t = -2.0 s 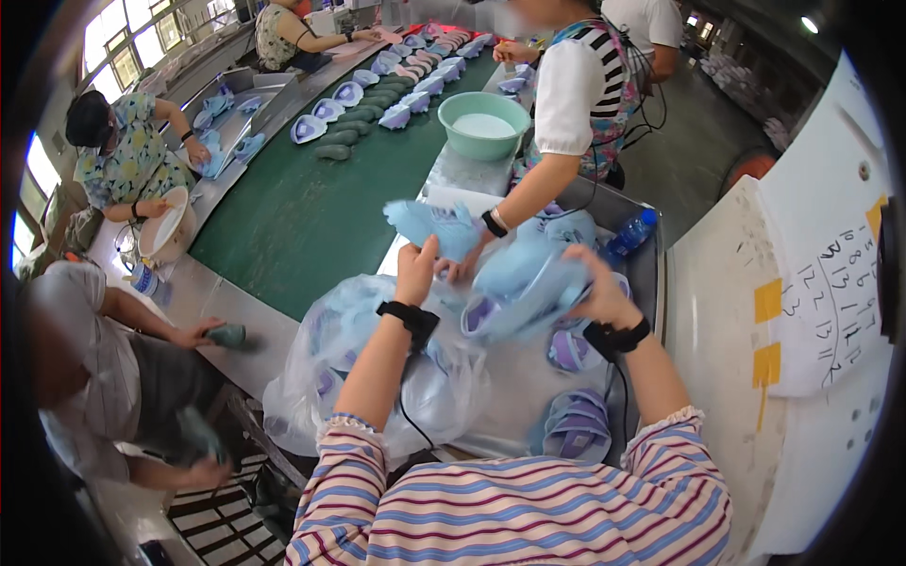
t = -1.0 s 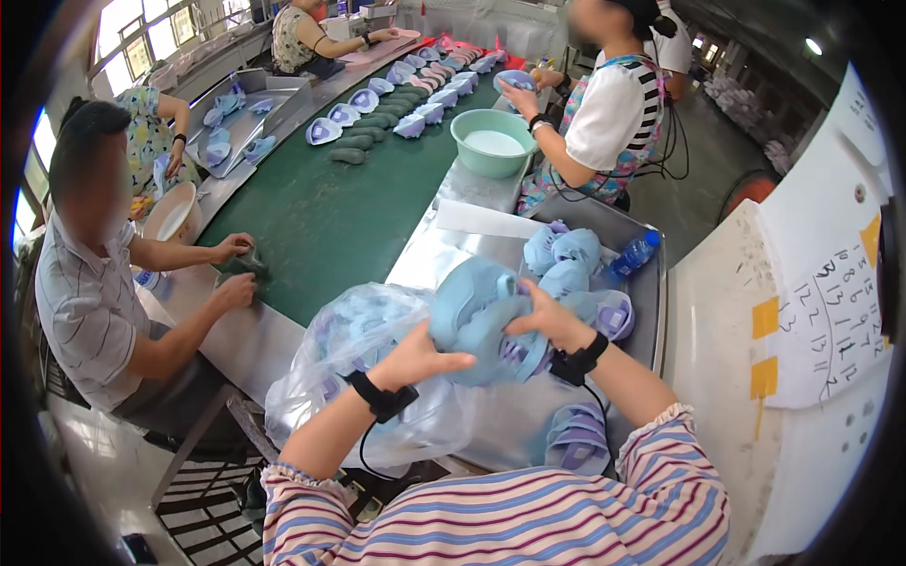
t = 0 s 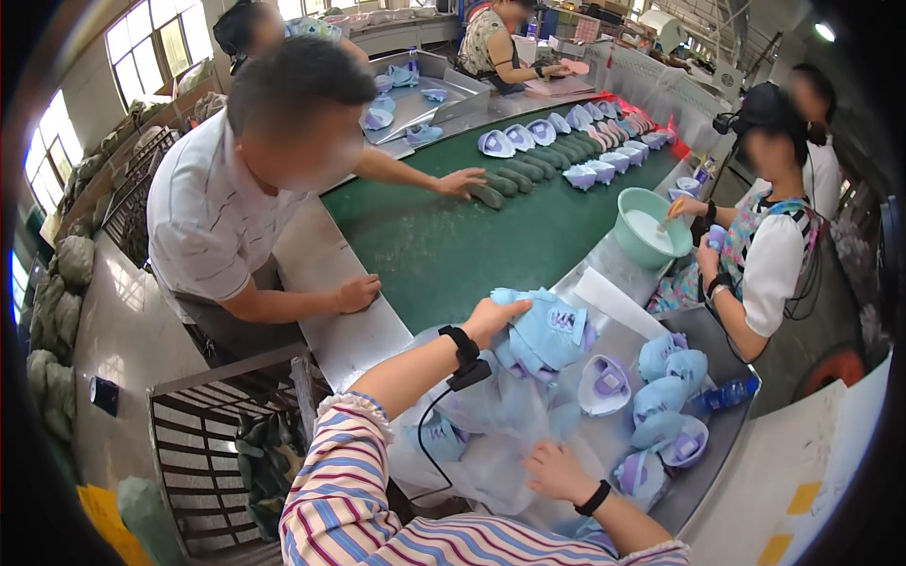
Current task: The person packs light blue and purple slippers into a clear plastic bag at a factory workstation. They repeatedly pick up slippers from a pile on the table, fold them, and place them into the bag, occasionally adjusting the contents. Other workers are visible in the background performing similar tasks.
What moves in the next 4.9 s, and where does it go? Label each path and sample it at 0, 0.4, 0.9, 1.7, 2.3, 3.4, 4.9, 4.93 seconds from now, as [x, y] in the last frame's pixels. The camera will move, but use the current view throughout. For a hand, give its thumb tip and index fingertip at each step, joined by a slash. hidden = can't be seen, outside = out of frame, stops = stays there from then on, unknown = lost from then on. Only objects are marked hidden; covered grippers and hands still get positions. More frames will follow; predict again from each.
clear plastic bag: [478, 422] [482, 411] [469, 419] [473, 399] [485, 406] stops
stack of blue shoe uppers: [542, 333] [418, 158] [461, 183] stops
stack of blue shoe uppers: hidden hidden hidden [501, 381] [489, 392] [517, 455] [422, 402] [426, 406]
left hand: [527, 300]/[523, 301] [397, 168]/[372, 170] [484, 443]/[488, 430] [432, 390]/[424, 370] [485, 407]/[457, 380] [483, 427]/[503, 407] [413, 419]/[412, 417] [416, 423]/[414, 421]
right hand: [530, 482]/[527, 465] [531, 487]/[527, 469] [491, 463]/[488, 454] [569, 381]/[565, 370] [515, 403]/[518, 369] [557, 486]/[543, 431] [462, 411]/[454, 387] [464, 411]/[454, 387]

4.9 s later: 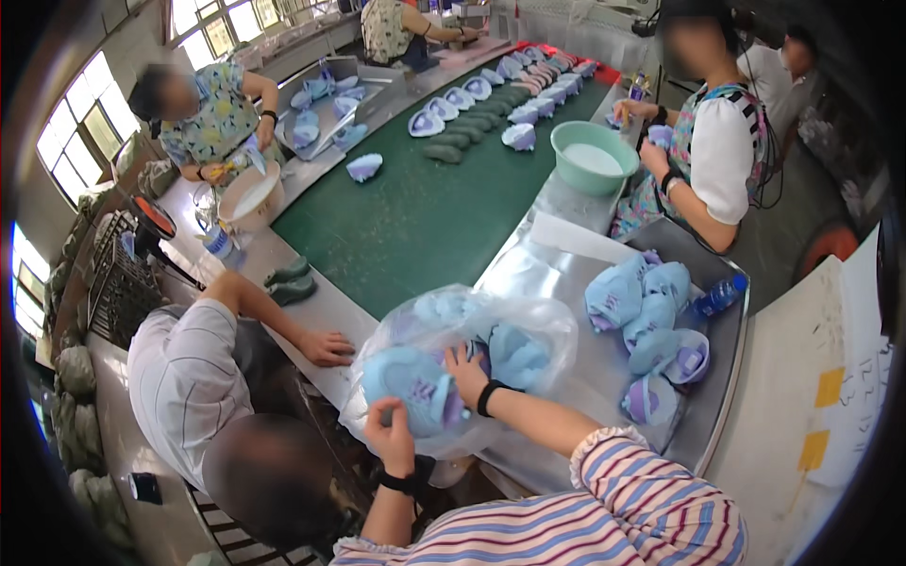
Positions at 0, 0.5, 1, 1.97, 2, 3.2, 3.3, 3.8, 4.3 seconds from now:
clear plastic bag: [467, 368] [467, 368] [467, 368] [467, 368] [467, 368] [465, 379] [470, 385] [452, 352] [463, 358]
stack of blue shoe uppers: [411, 388] [394, 390] [502, 387] [517, 357] [517, 358] [331, 189] [351, 201] stops
stack of blue shoe uppers: hidden hidden hidden hidden hidden hidden hidden [473, 321] [501, 338]
left hand: [400, 405]/[398, 404] [390, 409]/[390, 398] [474, 379]/[467, 363] [447, 309]/[462, 334] [454, 310]/[470, 331] [386, 209]/[376, 195] [450, 304]/[454, 296] [446, 325]/[445, 294] [457, 327]/[482, 317]
right hand: [456, 383]/[439, 362] [528, 359]/[506, 330] [543, 363]/[534, 338] [550, 316]/[525, 307] [547, 316]/[522, 310] [527, 428]/[515, 410] [515, 419]/[504, 402] [525, 312]/[515, 284] [549, 356]/[526, 318]

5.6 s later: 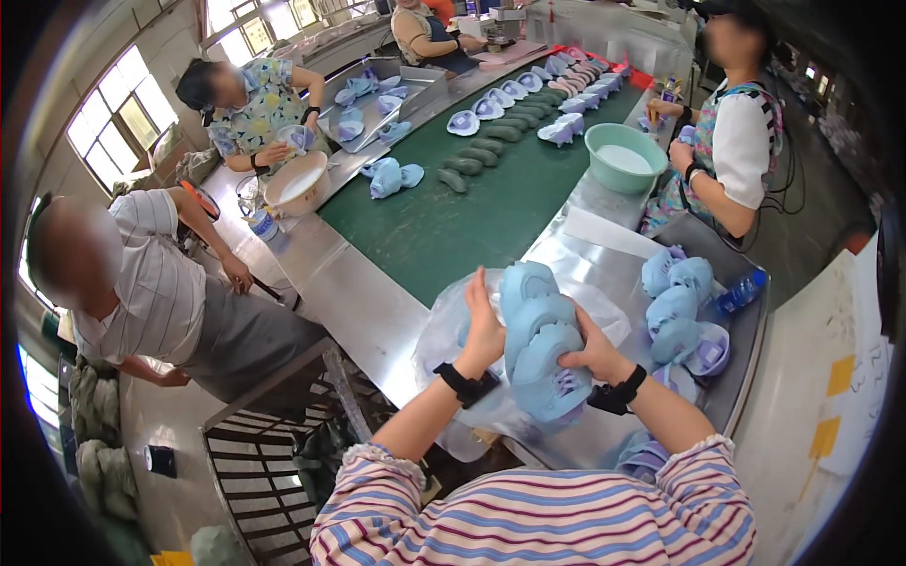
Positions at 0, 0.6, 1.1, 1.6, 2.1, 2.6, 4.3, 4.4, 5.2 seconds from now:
stack of blue shoe uppers: [541, 340] [507, 322] [487, 304] [511, 305] [503, 278] [556, 346] hidden hidden hidden
small stack of blue shoe uppers: hidden hidden [575, 328] [568, 350] [573, 352] [637, 269] hidden hidden [630, 283]
blue and purple shoe upper: hidden hidden hidden hidden hidden hidden [465, 299] [462, 297] [510, 286]
blue and purple shoe upper: hidden hidden hidden hidden hidden hidden [607, 307] [609, 307] [581, 278]
left hand: [528, 315]/[523, 288] [487, 322]/[488, 312] [462, 302]/[466, 292] [473, 304]/[491, 298] [478, 301]/[503, 314] [505, 349]/[508, 347] [468, 318]/[457, 302] [464, 319]/[452, 303] [511, 299]/[503, 282]
right hand: [564, 363]/[557, 301] [536, 345]/[561, 297] [597, 298]/[586, 292] [581, 336]/[577, 320] [598, 365]/[603, 345] [661, 272]/[665, 267] [611, 319]/[619, 303] [610, 320]/[617, 303] [581, 324]/[609, 289]

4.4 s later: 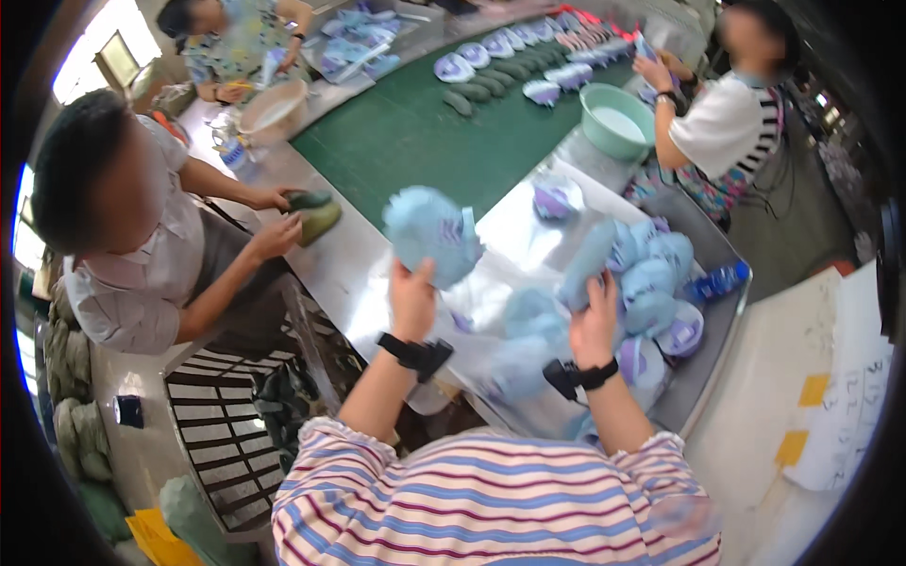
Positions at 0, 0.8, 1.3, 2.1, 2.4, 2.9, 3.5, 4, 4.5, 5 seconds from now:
clear plastic bag: [481, 328] [481, 328] [473, 302] [484, 292] [501, 294] [531, 343] stops
blue and purple shoe upper: [432, 236] [485, 229] [459, 182] [352, 88] [344, 131] [344, 131] hidden hidden hidden hidden
blue and purple shoe upper: [590, 265] [564, 229] [534, 232] [534, 232] [534, 232] [534, 232] [534, 232] hidden hidden hidden
stack of blue shoe uppers: hidden hidden [524, 337] [524, 337] [524, 337] [526, 343] [472, 279] [530, 292] [493, 227] [557, 235]
small stack of blue shoe uppers: hidden hidden hidden hidden hidden hidden [536, 347] [555, 330] [601, 274] [613, 288]
left hand: [432, 259]/[421, 241] [485, 242]/[478, 223] [440, 172]/[450, 157] [386, 119]/[376, 111] [469, 353]/[486, 325] [507, 369]/[506, 343] [445, 279]/[445, 268] [517, 308]/[513, 282] [467, 236]/[475, 227] [524, 250]/[533, 237]
right hand: [589, 280]/[597, 263] [557, 279]/[591, 247] [524, 348]/[519, 320] [537, 332]/[532, 319] [539, 349]/[537, 317] [536, 344]/[540, 301] [558, 371]/[552, 310] [564, 294]/[588, 227] [636, 262]/[638, 236] [588, 253]/[596, 217]

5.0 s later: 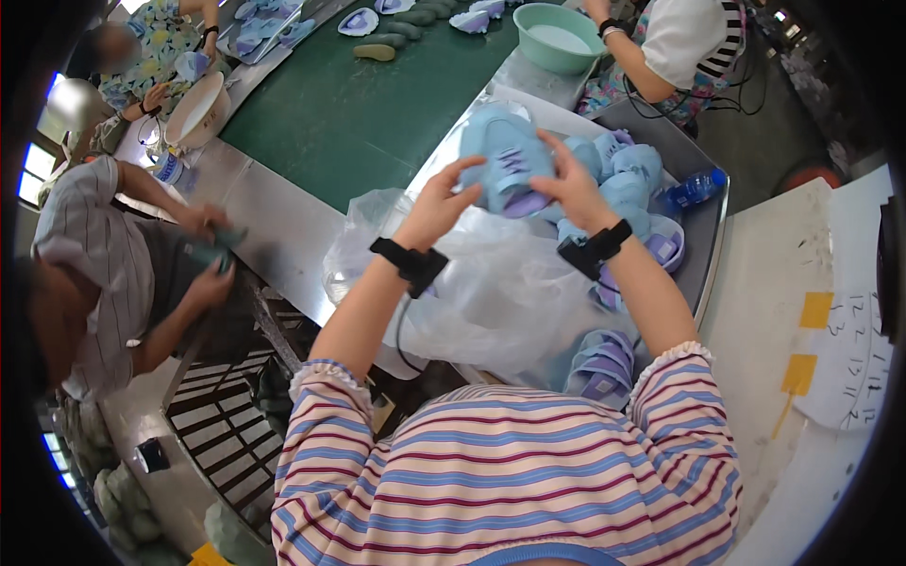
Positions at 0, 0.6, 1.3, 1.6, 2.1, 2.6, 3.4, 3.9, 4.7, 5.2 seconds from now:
clear plastic bag: [474, 294] [440, 282] [410, 282] [448, 310] [448, 310] [448, 310] [469, 290] [468, 303] [417, 233] [491, 299]
stack of blue shoe uppers: [507, 163] [540, 140] stops
small stack of blue shoe uppers: [577, 214] [595, 232] stops
small stack of blue shoe uppers: hidden [409, 284] [429, 289] [388, 256] [404, 235] [411, 241] [378, 180] [452, 189] [504, 259] [394, 140]
blue and purple shoe upper: hidden hidden hidden [509, 234] [552, 250] [539, 181] hidden hidden hidden hidden
left hand: [468, 188]/[476, 171] [357, 291]/[361, 285] [371, 265]/[367, 245] [366, 260]/[374, 247] [370, 244]/[379, 220] [385, 241]/[400, 230] [365, 181]/[375, 158] [416, 145]/[440, 148] [517, 257]/[511, 293] [418, 126]/[422, 130]
right hand: [542, 178]/[546, 137] [447, 249]/[434, 213] [456, 291]/[440, 255] [522, 237]/[489, 227] [566, 239]/[516, 207] [562, 194]/[540, 179] [525, 294]/[517, 292] [531, 250]/[533, 212] [491, 276]/[466, 227] [510, 349]/[499, 345]

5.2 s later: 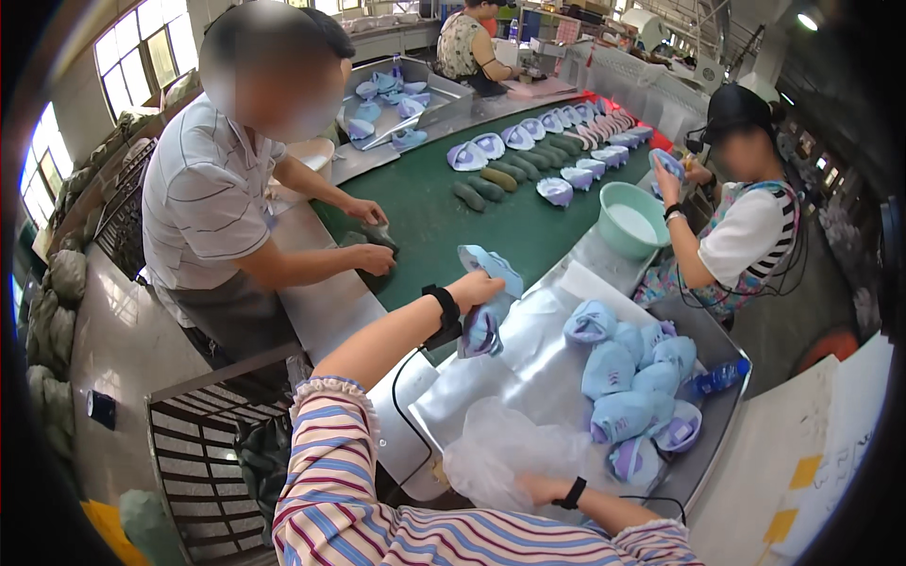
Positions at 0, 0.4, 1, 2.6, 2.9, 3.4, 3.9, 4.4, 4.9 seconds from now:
small stack of blue shoe uppers: [486, 297] [514, 279] [354, 176] hidden hidden hidden hidden hidden hidden
left hand: [508, 292]/[509, 294] [512, 271]/[508, 274] [469, 345]/[471, 326] unknown
right hand: [521, 499]/[511, 493] [512, 498]/[504, 491] [505, 467]/[507, 444] unknown

